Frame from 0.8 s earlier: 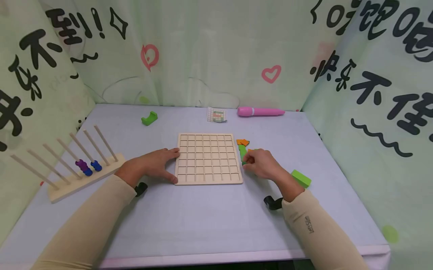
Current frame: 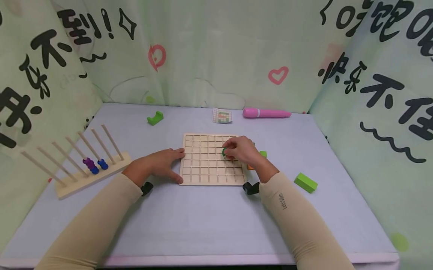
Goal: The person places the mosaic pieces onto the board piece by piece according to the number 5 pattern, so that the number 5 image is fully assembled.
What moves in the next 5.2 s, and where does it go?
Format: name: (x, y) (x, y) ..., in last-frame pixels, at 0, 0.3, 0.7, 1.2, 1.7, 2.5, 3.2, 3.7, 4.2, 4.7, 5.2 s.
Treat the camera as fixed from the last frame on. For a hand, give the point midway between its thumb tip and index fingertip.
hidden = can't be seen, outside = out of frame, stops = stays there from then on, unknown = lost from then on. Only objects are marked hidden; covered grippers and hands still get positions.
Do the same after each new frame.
dark green quarter-circle tile: (224, 152) (214, 147) (205, 143) stops
orange square tile: (251, 145) (251, 145) (251, 145) (251, 145) (251, 145) hidden hidden (252, 144) (251, 144) (248, 142) (230, 141)
right hand: (229, 150) (220, 144) (212, 140) (209, 142) (208, 142) (225, 138) (253, 141) (255, 144) (255, 143) (250, 140) (235, 139)

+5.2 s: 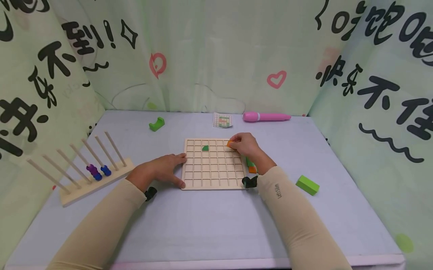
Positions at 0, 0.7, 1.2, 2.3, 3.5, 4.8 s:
orange square tile: (230, 145) (209, 151) (205, 153) stops
right hand: (235, 143) (216, 149) (212, 151) (212, 151) (250, 143) (252, 147)

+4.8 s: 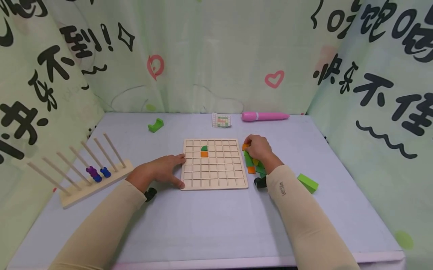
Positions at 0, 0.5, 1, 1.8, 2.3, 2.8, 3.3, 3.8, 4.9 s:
orange square tile: (246, 147) (242, 143) (230, 146) (208, 154) (203, 160) stops
right hand: (251, 146) (248, 143) (235, 144) (215, 154) (211, 158) (211, 158) (210, 159) (219, 151) (256, 152)

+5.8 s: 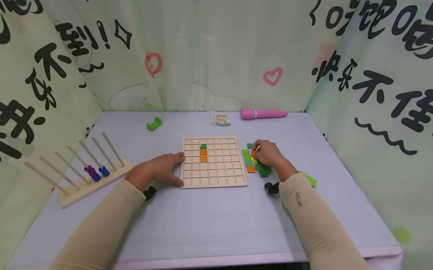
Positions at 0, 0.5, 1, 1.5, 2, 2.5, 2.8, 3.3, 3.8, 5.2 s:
orange square tile: (254, 154) (253, 153) (236, 148) (218, 154) (210, 158) stops
right hand: (258, 152) (257, 151) (240, 148) (223, 153) (216, 156) (216, 157) (216, 157) (218, 155) (228, 152) (255, 168)

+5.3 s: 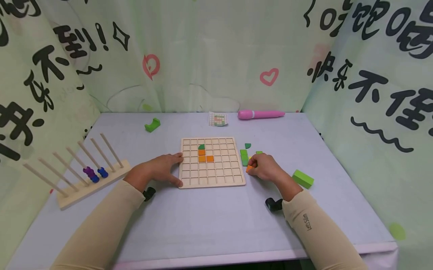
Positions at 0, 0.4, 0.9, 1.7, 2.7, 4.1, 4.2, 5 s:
orange square tile: (250, 170) (249, 169) (248, 166) (228, 160) (217, 157) stops
right hand: (253, 168) (253, 168) (252, 165) (233, 158) (223, 156) (237, 150) (240, 150) (248, 151)

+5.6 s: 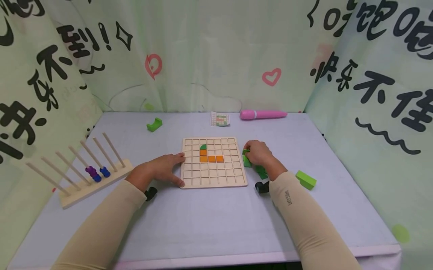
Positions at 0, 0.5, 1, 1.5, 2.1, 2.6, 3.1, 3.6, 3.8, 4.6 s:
light green square tile: (246, 151) (238, 148) (224, 149) (212, 147) stops
right hand: (250, 152) (243, 147) (230, 146) (218, 144) (216, 144) (217, 144) (218, 143) (238, 146) (249, 146) (265, 152)

